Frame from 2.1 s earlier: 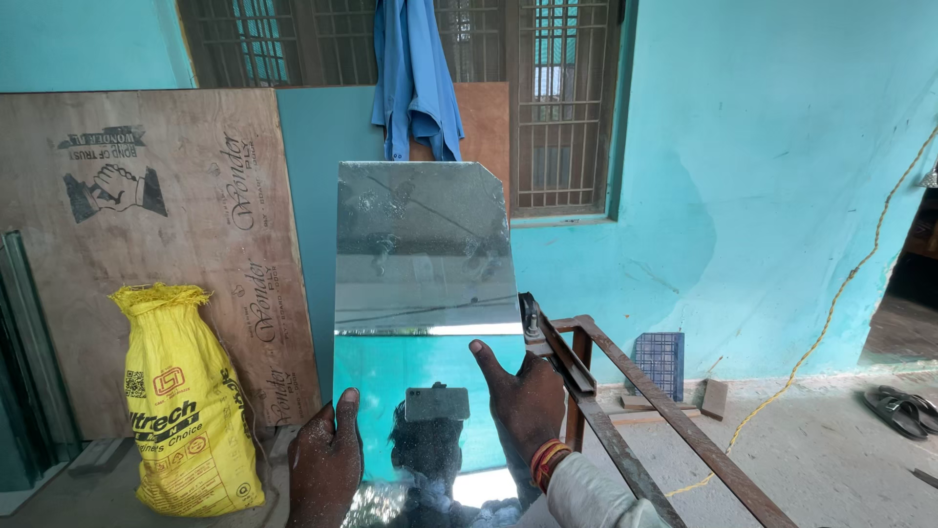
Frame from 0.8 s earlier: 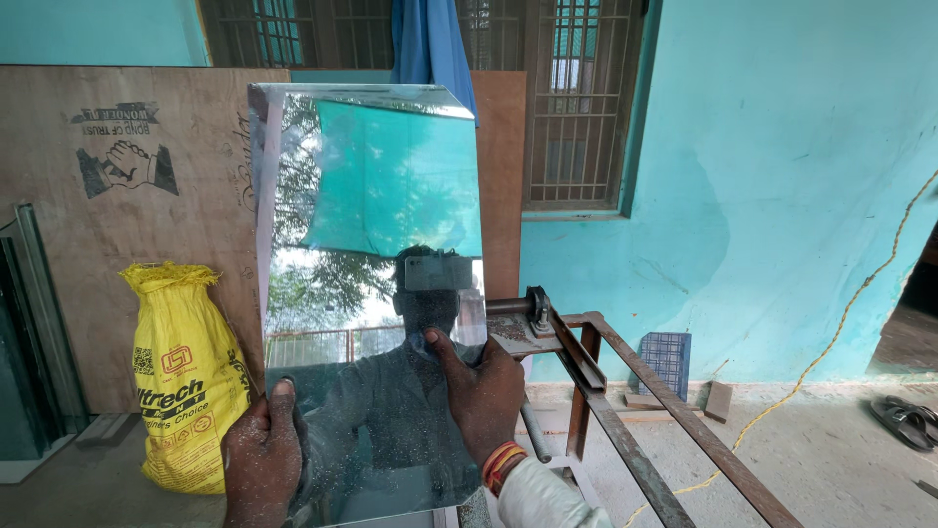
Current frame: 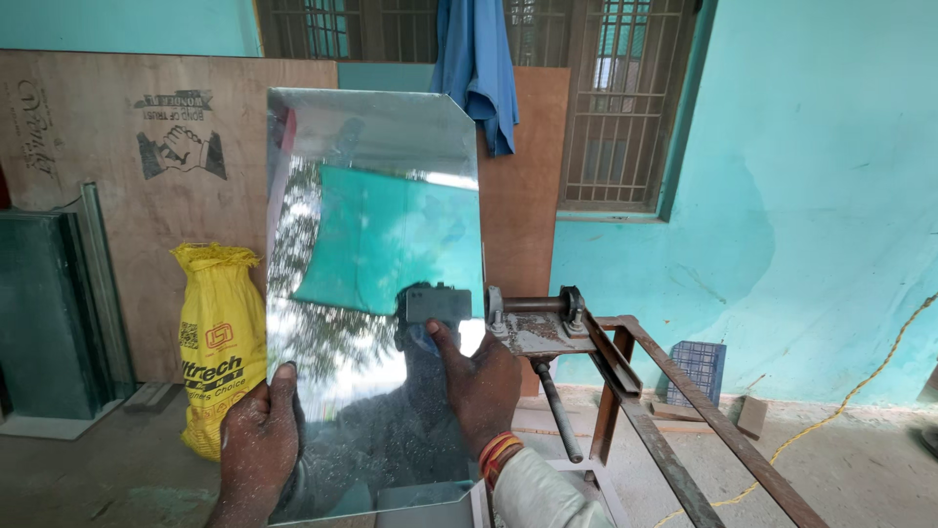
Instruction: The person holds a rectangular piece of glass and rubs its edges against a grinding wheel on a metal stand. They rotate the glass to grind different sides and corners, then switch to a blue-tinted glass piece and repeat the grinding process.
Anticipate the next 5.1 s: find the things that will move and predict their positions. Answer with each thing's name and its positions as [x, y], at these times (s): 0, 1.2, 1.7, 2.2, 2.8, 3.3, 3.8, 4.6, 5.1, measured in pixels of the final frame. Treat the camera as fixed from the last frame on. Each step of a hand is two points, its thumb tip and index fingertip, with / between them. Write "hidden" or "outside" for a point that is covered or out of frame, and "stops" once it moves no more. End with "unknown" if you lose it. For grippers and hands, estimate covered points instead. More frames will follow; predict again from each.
mirror glass pane with clipped corners: [375, 290] [437, 309] [472, 321] [479, 330] [435, 339] [386, 339] [400, 312] [463, 298] [469, 281]
left hand: [290, 370]/[292, 414] [358, 359]/[360, 405] [395, 357]/[398, 393] [406, 362]/[405, 391] [358, 374]/[357, 395] [307, 379]/[307, 407] [319, 367]/[324, 398] [388, 356]/[389, 397] [385, 354]/[390, 378]
right hand: [429, 325]/[468, 362] [484, 326]/[498, 353] [518, 334]/[540, 383] [521, 339]/[546, 388] [474, 341]/[509, 383] [431, 338]/[466, 379] [448, 326]/[465, 353] [517, 321]/[541, 358] [528, 315]/[558, 359]

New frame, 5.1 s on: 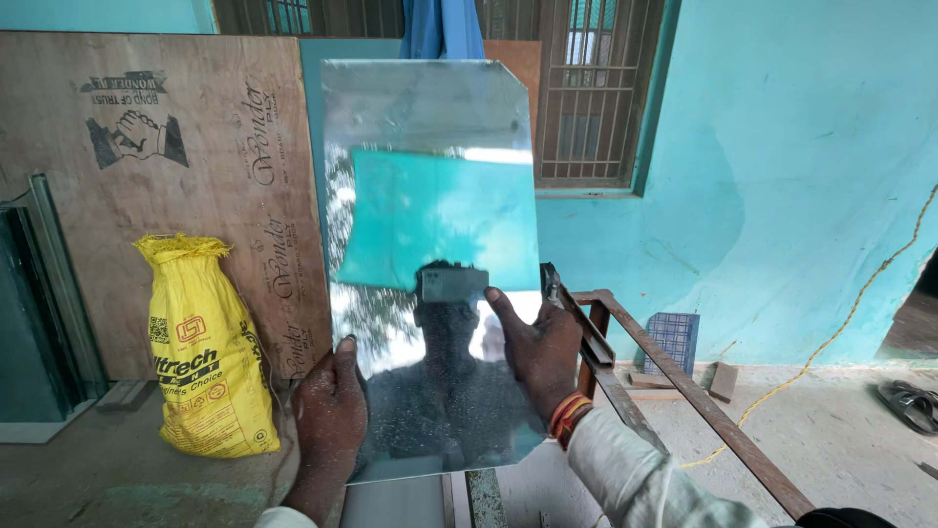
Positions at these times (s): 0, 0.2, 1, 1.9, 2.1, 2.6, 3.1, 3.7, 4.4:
mirror glass pane with clipped corners: [432, 264] [391, 261] [346, 275] [416, 320] [415, 327] [423, 307] [422, 279] [421, 284] [409, 336]
left hand: [349, 343]/[358, 367] [301, 352]/[312, 374] [205, 295]/[199, 353] [363, 307]/[305, 322] [366, 309]/[307, 327] [370, 294]/[312, 309] [352, 287]/[297, 300] [353, 286]/[298, 304] [362, 315]/[302, 331]
right hand: [493, 296]/[526, 339] [455, 299]/[489, 342] [367, 298]/[405, 291] [450, 319]/[484, 334] [448, 321]/[490, 336] [457, 309]/[480, 319] [452, 303]/[468, 310] [452, 300]/[500, 325] [445, 329]/[481, 344]

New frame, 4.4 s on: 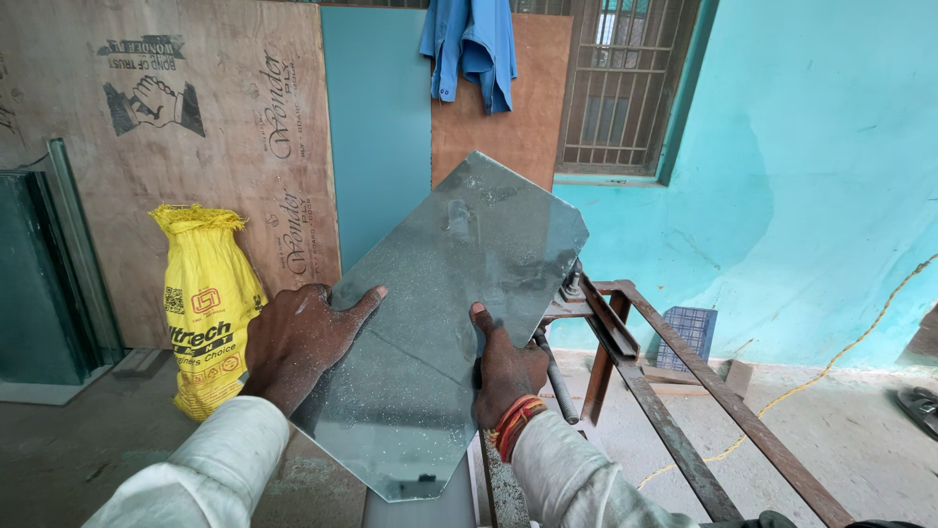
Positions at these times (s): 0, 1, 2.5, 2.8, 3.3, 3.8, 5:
mirror glass pane with clipped corners: [434, 318] [474, 244] [386, 327] [320, 254] [314, 191] [436, 233] [455, 271]
left hand: [387, 294]/[323, 307] [388, 264]/[321, 270] [321, 251]/[229, 280] [241, 135]/[136, 19] [291, 311]/[298, 334] [367, 284]/[355, 312] [400, 303]/[367, 348]
right hand: [473, 312]/[507, 330] [504, 285]/[518, 313] [593, 218]/[595, 218] [588, 240]/[574, 250] [521, 302]/[511, 292] [501, 288]/[527, 316] [489, 311]/[522, 358]

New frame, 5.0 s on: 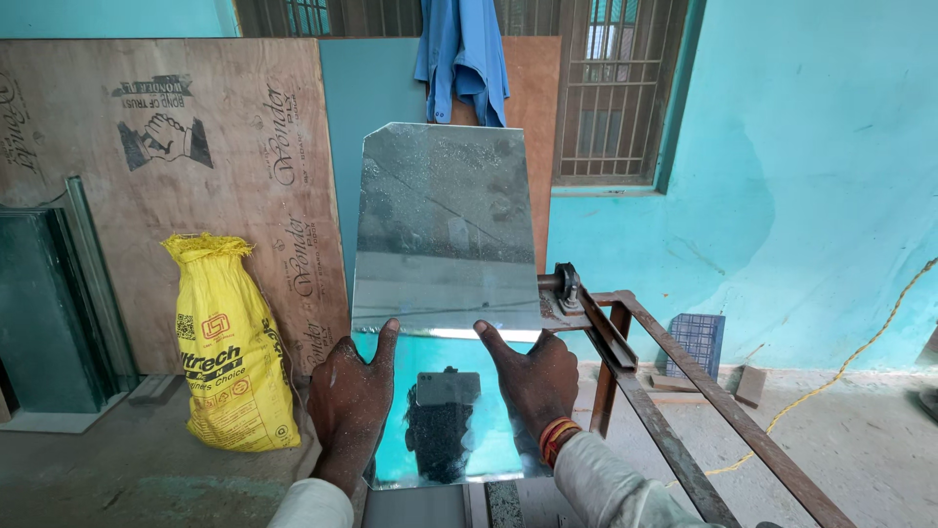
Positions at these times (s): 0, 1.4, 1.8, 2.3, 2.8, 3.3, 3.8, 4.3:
mirror glass pane with clipped corners: [447, 290] [438, 290] [440, 289] [427, 288] [380, 291] [367, 294] [358, 307] [357, 306]
left hand: [395, 324]/[365, 369] [388, 327]/[362, 375] [388, 324]/[361, 370] [373, 325]/[343, 366] [328, 333]/[297, 366] [312, 332]/[283, 369] [305, 339]/[279, 380] [305, 338]/[274, 373]
right hand: [480, 328]/[515, 372] [479, 326]/[506, 362] [486, 331]/[510, 367] [480, 330]/[511, 367] [438, 331]/[449, 356] [427, 333]/[447, 366] [414, 337]/[450, 372] [415, 336]/[425, 359]

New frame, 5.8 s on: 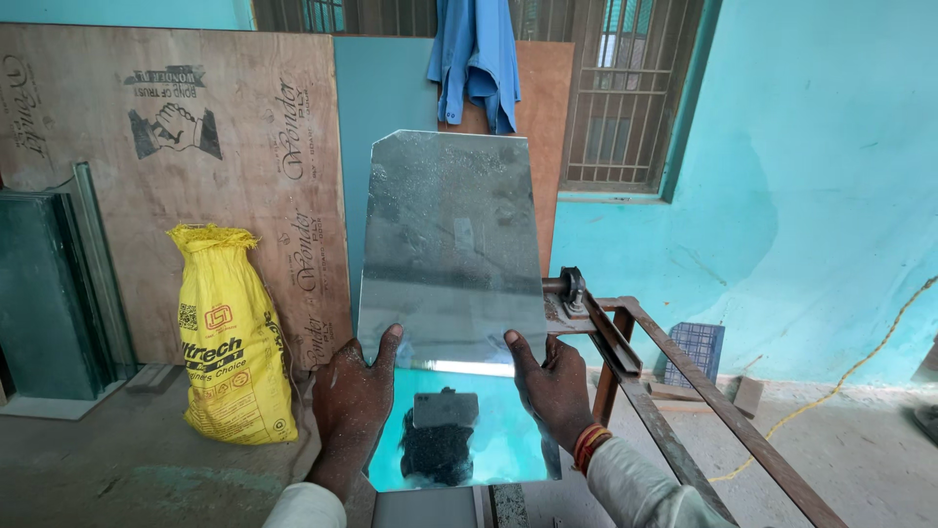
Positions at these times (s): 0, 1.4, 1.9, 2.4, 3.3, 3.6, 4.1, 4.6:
mirror glass pane with clipped corners: [453, 298] [355, 324] [384, 326] [470, 319] [387, 261] [344, 264] [352, 284] [424, 291]
left hand: [396, 329]/[367, 370] [293, 352]/[257, 386] [328, 347]/[286, 380] [417, 345]/[379, 364] [320, 339]/[296, 378] [278, 344]/[253, 389] [287, 337]/[259, 392] [364, 324]/[338, 367]
right hand: [508, 334]/[528, 372] [413, 348]/[430, 376] [444, 352]/[451, 371] [526, 352]/[529, 377] [453, 332]/[481, 366] [414, 334]/[432, 360] [422, 333]/[434, 361] [487, 334]/[497, 368]

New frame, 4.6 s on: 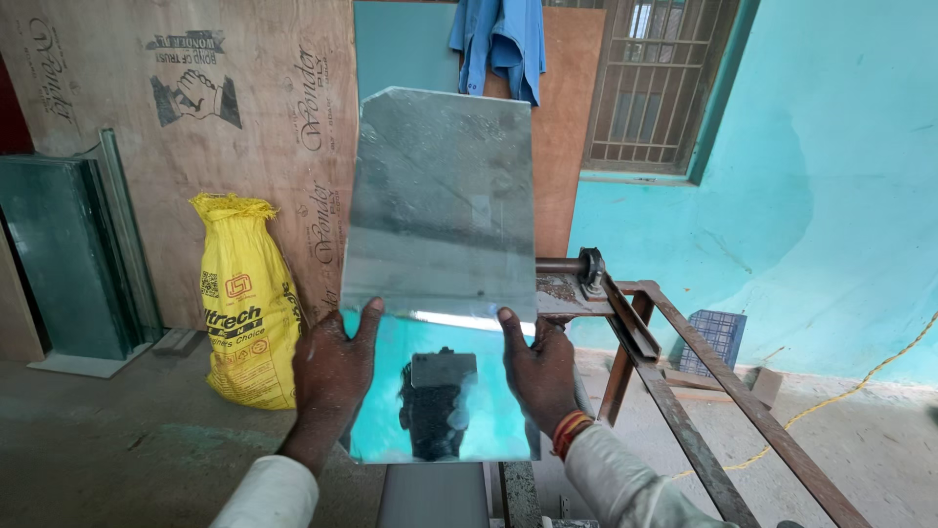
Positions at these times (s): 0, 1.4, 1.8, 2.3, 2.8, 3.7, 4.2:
mirror glass pane with clipped corners: [440, 267] [370, 276] [430, 263] [483, 276] [406, 252] [414, 299] [480, 289]
left hand: [378, 299]/[352, 342] [306, 315]/[276, 351] [367, 307]/[343, 340] [421, 305]/[393, 343] [338, 315]/[313, 359] [358, 324]/[322, 349] [420, 318]/[395, 349]
right hand: [504, 313]/[513, 348] [437, 314]/[461, 359] [498, 315]/[511, 351] [546, 317]/[575, 363] [479, 313]/[487, 343] [484, 325]/[489, 346] [548, 319]/[559, 359]

